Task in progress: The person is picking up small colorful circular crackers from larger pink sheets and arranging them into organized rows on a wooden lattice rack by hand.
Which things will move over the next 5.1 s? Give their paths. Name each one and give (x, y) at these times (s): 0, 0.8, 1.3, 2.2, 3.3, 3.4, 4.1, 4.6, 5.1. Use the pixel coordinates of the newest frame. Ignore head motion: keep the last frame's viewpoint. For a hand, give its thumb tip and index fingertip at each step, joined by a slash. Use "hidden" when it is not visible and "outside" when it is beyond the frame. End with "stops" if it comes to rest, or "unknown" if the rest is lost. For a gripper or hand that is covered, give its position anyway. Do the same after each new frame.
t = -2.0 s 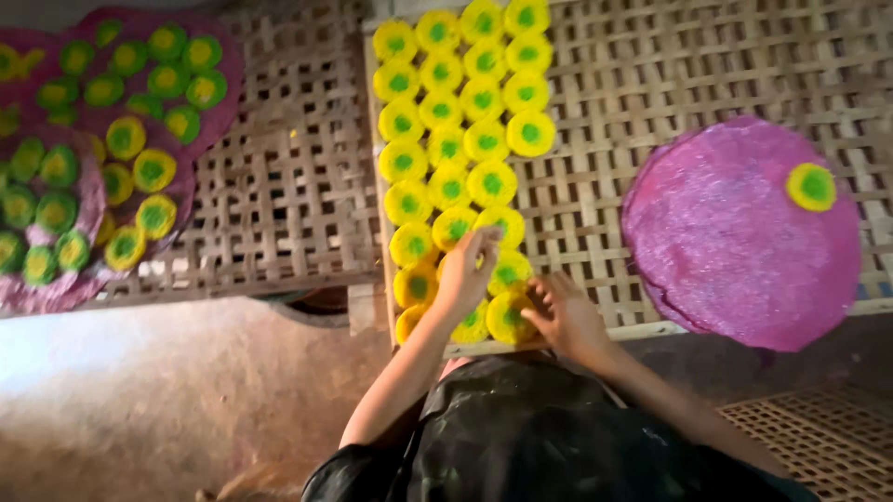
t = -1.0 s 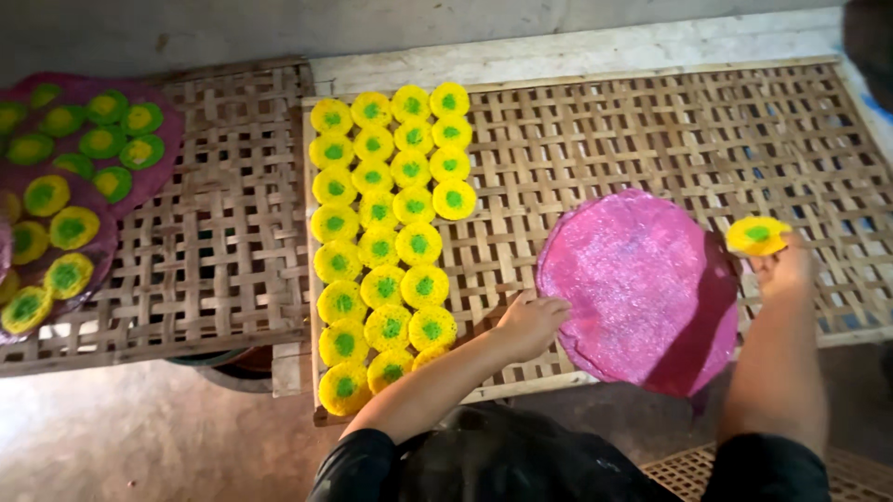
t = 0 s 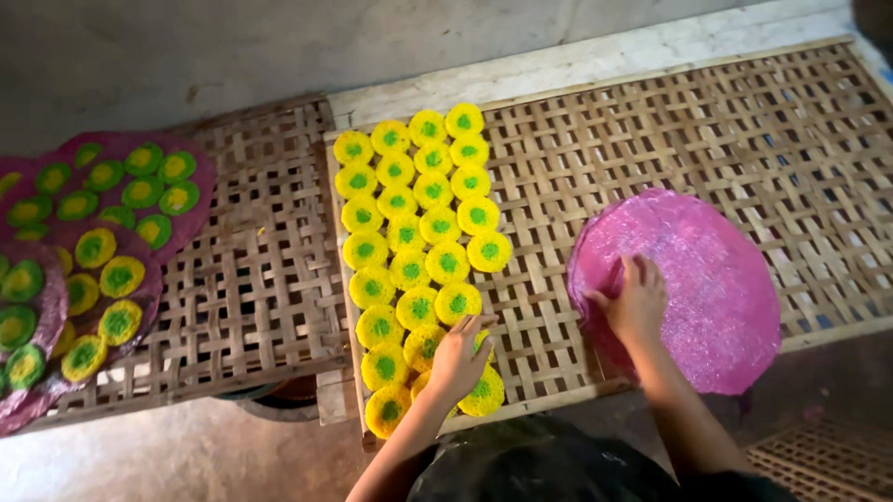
round pink sheet: (675, 293) (546, 355) outside (817, 151) stops
green cracker with yellow center: hidden hidden (658, 268) (542, 286) (497, 281) stops
green cracker with yellow center: hidden (643, 249) (643, 249) (643, 249) (555, 311) (536, 323) (512, 326) (503, 325) (503, 325)
green cracker with yellow center: hidden hidden (641, 309) (641, 309) (641, 309) (641, 309) (641, 309) (645, 327) (506, 382)
left hand: (491, 341)/(493, 322) (565, 321)/(590, 293) (669, 240)/(652, 217) (528, 326)/(515, 303) (544, 304)/(557, 299) (539, 321)/(540, 305) (513, 325)/(510, 297) (576, 326)/(596, 297) (451, 309)/(453, 284)
right hand: (589, 293)/(624, 256) (626, 315)/(611, 291) outside (555, 284)/(542, 266) (582, 341)/(569, 314) (565, 345)/(563, 318) (579, 296)/(579, 280) (658, 332)/(659, 313) (528, 405)/(510, 379)

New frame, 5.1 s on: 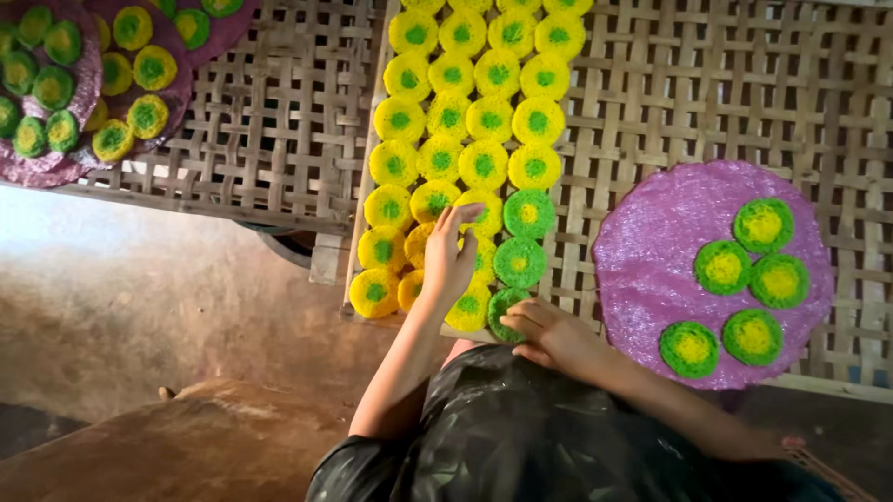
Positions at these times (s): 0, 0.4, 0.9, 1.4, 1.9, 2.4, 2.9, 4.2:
round pink sheet: (713, 273) (713, 273) (706, 290) (700, 272) (704, 266) (548, 189) (547, 216) (553, 201)
green cracker with yellow center: (763, 226) (751, 223) (815, 223) (634, 13) outside stops
green cracker with yellow center: (779, 280) (779, 280) (779, 280) (779, 280) (779, 280) (609, 156) (630, 143) outside
green cracker with yellow center: (721, 266) (721, 266) (721, 266) (721, 266) (721, 266) (721, 266) (721, 266) (743, 25)
left hand: (470, 232)/(480, 208) (592, 269)/(607, 246) (625, 245)/(639, 207) (659, 224)/(664, 201) (677, 212)/(695, 173) (593, 188)/(580, 144) (584, 174)/(584, 148) (646, 196)/(653, 163)
right hand: (515, 348)/(506, 318) (730, 230)/(767, 213) (847, 209)/(858, 200) outside outside (622, 179)/(627, 155) (659, 114)/(651, 107) (753, 16)/outside

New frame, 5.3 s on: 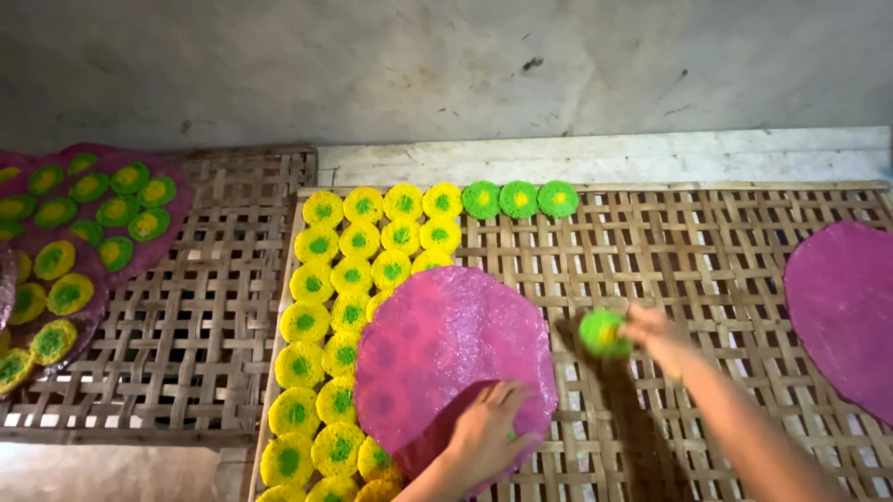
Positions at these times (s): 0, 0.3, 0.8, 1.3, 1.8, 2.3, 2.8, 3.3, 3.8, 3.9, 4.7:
round pink sheet: (455, 374) (455, 374) (455, 374) (455, 374) (455, 374) (469, 385) (694, 291) (845, 288) stops
green cracker with yellow center: (604, 333) (608, 201) (595, 200) (602, 191) stops
green cracker with yellow center: (493, 447) (497, 446) (504, 449) (593, 440) (643, 193) (640, 184) stops
left hand: (531, 441)/(524, 400) (480, 459)/(490, 417) (493, 455)/(488, 430) (546, 449)/(537, 412) (527, 458)/(522, 429) (556, 462)/(550, 431) (616, 479)/(616, 451) (611, 498)/(617, 471) outside outside (4, 393)/outside
right hand: (618, 328)/(607, 319) (612, 199)/(618, 183) (586, 220)/(596, 206) (605, 442)/(597, 426) (649, 197)/(654, 188) (540, 337)/(554, 312) (832, 311)/(858, 296) outside (482, 444)/(507, 414) (453, 448)/(477, 420) (149, 421)/(147, 411)

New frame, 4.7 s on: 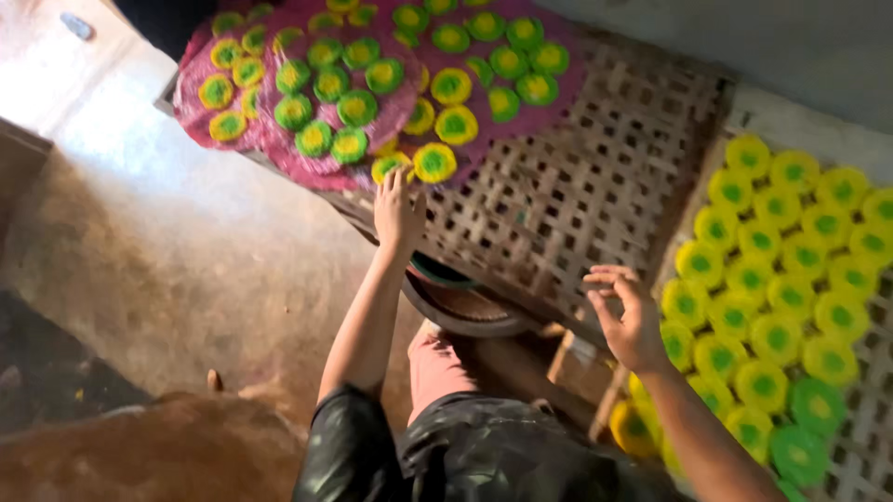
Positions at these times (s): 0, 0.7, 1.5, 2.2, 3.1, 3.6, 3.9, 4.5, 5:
round pink sheet: (336, 98) (401, 98) (440, 146) (596, 313) (874, 488) (881, 484) stops
green cracker with yellow center: (325, 53) (325, 53) (325, 53) (325, 53) (325, 53) outside outside outside outside
green cracker with yellow center: (293, 77) (293, 77) (293, 77) (293, 77) (293, 77) outside outside outside outside
left hand: (423, 191)/(408, 164) (435, 146)/(433, 114) (372, 127)/(374, 119) (551, 201)/(557, 196) outside outside outside outside outside
right hand: (595, 294)/(593, 282) (495, 133)/(497, 135) (495, 140)/(497, 144) (713, 391)/(705, 391) outside outside outside outside outside

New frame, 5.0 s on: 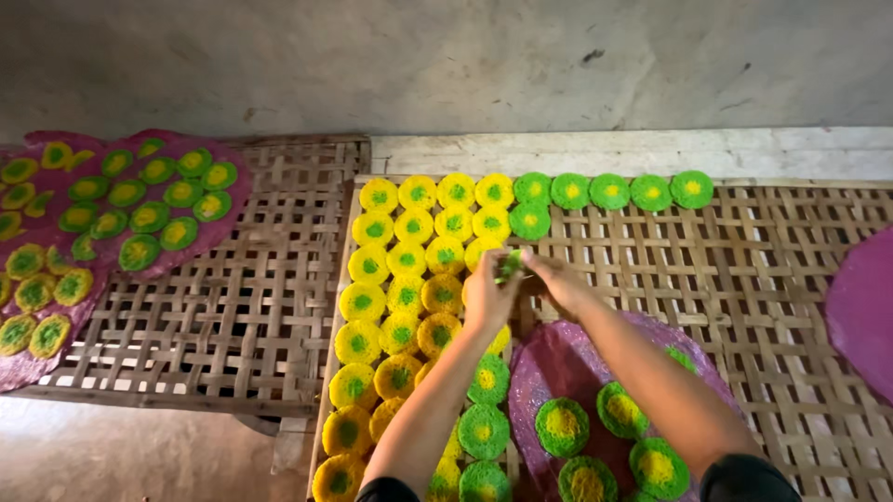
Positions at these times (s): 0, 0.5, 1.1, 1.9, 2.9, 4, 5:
green cracker with yellow center: (508, 265) (560, 219) stops
green cracker with yellow center: hidden hidden (664, 370) (658, 265) (600, 224) stops
green cracker with yellow center: (561, 425) (568, 428) (569, 429) (530, 358) (657, 246) (639, 225) (639, 225)
green cracker with yellow center: (622, 410) (622, 410) (622, 410) (622, 410) (622, 410) (712, 324) (680, 223)
green cracker with yellow center: (679, 360) (679, 360) (679, 360) (679, 360) (679, 360) (679, 360) (700, 416)
green cracker with yellow center: (587, 481) (587, 481) (587, 481) (587, 481) (587, 481) (587, 481) (604, 489)
left hand: (518, 275)/(504, 253) (553, 431)/(571, 398) (582, 426)/(581, 398) (554, 354)/(552, 339) (656, 381)/(653, 334) (661, 454)/(662, 414) (622, 489)/(635, 459)
right hand: (528, 256)/(521, 262) (562, 218)/(571, 205) (680, 391)/(687, 367) (682, 266)/(685, 251) (670, 243)/(668, 241) (743, 336)/(747, 318) (712, 404)/(718, 385)

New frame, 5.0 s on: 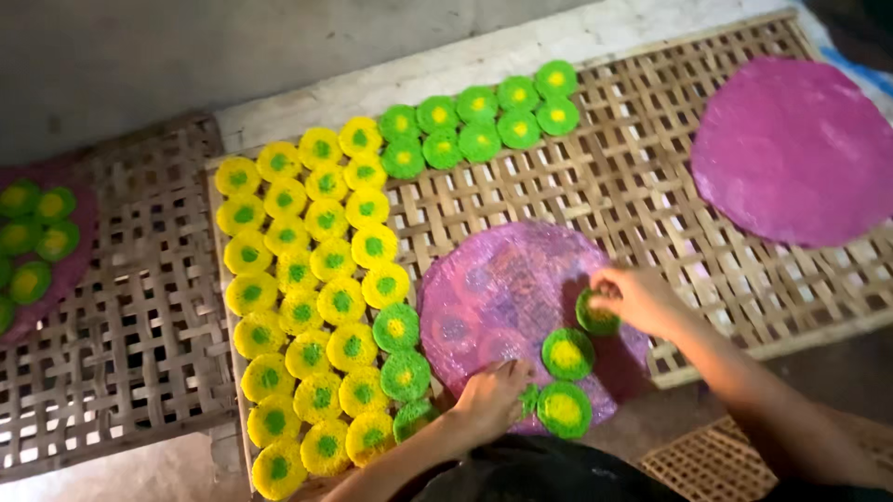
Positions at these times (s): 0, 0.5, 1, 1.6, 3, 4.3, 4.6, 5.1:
round pink sheet: (533, 326) (533, 326) (533, 326) (533, 326) (533, 326) (508, 275) (524, 343) (498, 357)
green cracker with yellow center: (597, 310) (578, 345) (451, 264) (347, 250) (377, 237) stops
green cracker with yellow center: (527, 402) (452, 392) (341, 407) (311, 361) (415, 225) stops
green cracker with yellow center: (567, 354) (567, 354) (567, 354) (567, 354) (561, 351) (536, 237) (514, 359) (551, 247)
green cracker with yellow center: (564, 410) (564, 410) (564, 410) (564, 410) (561, 422) (455, 326) (439, 318) (494, 340)
left hand: (524, 400)/(529, 371) (461, 378)/(460, 356) (349, 385)/(341, 369) (338, 340)/(327, 326) (551, 426)/(545, 390) (432, 346)/(434, 315) (407, 344)/(404, 303) (467, 349)/(470, 317)
right hand: (590, 299)/(593, 279) (594, 356)/(593, 340) (481, 251)/(475, 226) (380, 243)/(392, 224) (549, 404)/(554, 366) (518, 241)/(523, 238) (517, 378)/(511, 365) (552, 242)/(550, 236)

